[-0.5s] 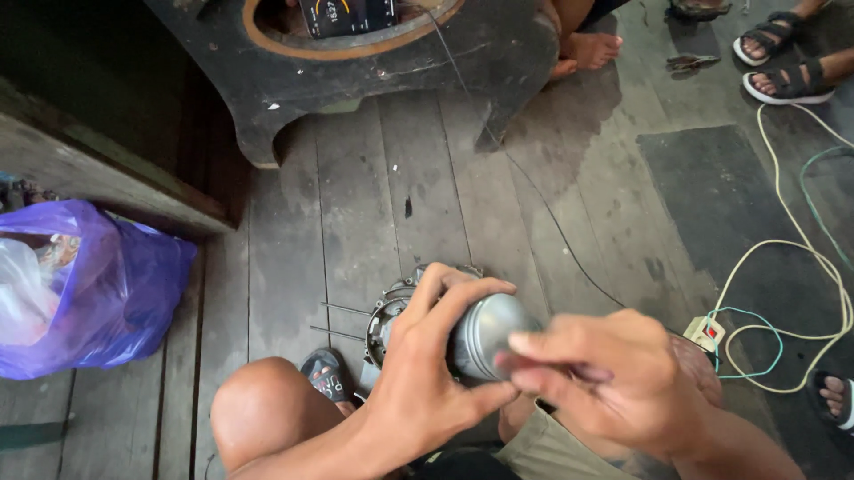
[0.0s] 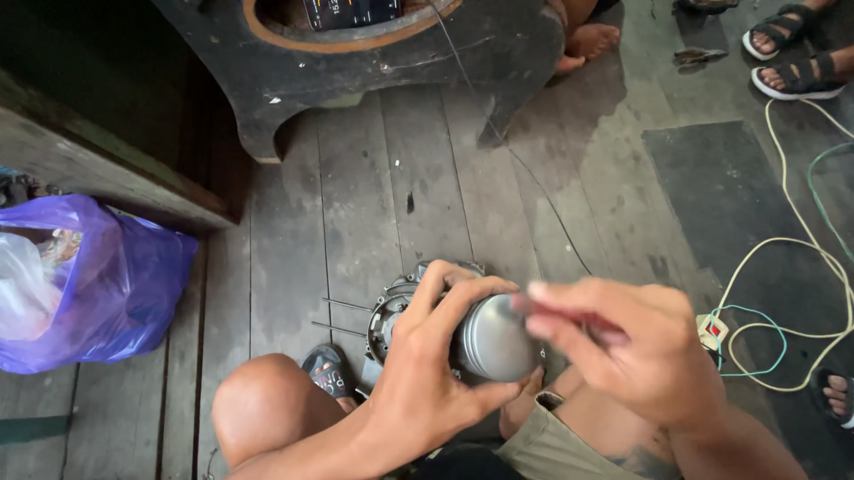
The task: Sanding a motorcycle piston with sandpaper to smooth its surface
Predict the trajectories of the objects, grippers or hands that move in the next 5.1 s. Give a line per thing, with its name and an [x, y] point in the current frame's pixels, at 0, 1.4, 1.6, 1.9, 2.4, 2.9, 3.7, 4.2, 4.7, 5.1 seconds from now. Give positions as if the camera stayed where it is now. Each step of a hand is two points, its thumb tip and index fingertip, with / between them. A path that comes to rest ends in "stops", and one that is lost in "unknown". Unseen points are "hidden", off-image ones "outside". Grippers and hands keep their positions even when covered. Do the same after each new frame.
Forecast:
silver motorcycle piston: [496, 339] [482, 325] [484, 329] [474, 325] [471, 346] [473, 343] [468, 337] [483, 349] [464, 307] [482, 330]
small red-handled brush: [563, 315] [565, 336] [577, 338] [583, 326] [556, 356] [568, 346] [562, 349] [566, 349] [559, 330] [559, 340]
left hand: [535, 374]/[512, 292] [519, 363]/[499, 272] [532, 371]/[490, 274] [508, 348]/[492, 278] [482, 312]/[505, 301] [497, 329]/[509, 301] [508, 382]/[496, 284] [465, 380]/[496, 280] [487, 344]/[450, 245] [506, 356]/[475, 285]
right hand: [532, 330]/[535, 302] [533, 351]/[532, 316] [544, 346]/[540, 316] [574, 338]/[563, 307] [540, 363]/[527, 316] [545, 359]/[533, 300] [536, 368]/[518, 306] [542, 369]/[523, 297] [541, 347]/[520, 279] [549, 351]/[507, 268]

